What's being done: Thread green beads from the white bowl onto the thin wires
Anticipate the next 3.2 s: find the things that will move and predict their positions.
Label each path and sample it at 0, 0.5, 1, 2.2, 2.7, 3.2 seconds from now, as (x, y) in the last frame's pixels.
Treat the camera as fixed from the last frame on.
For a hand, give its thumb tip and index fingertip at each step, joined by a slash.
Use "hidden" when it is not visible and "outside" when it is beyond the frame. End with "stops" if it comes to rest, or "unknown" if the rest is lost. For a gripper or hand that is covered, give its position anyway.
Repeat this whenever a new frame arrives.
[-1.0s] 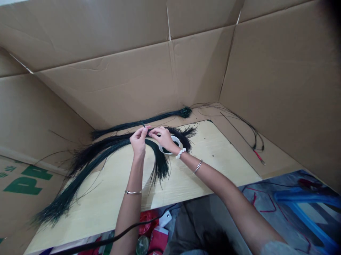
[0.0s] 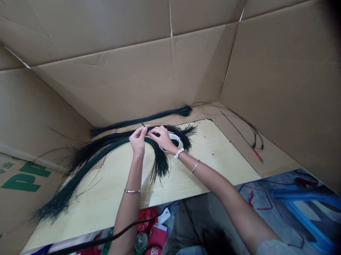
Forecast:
thin dark wire with green beads: (142, 130) (148, 131) (154, 118) (249, 108) (228, 104) (227, 104)
left hand: (146, 127)/(147, 126) (158, 127)/(159, 126) (152, 121)/(154, 123) (189, 85)/(187, 88) unknown
right hand: (148, 134)/(148, 135) (157, 124)/(156, 125) (183, 96)/(182, 98) unknown

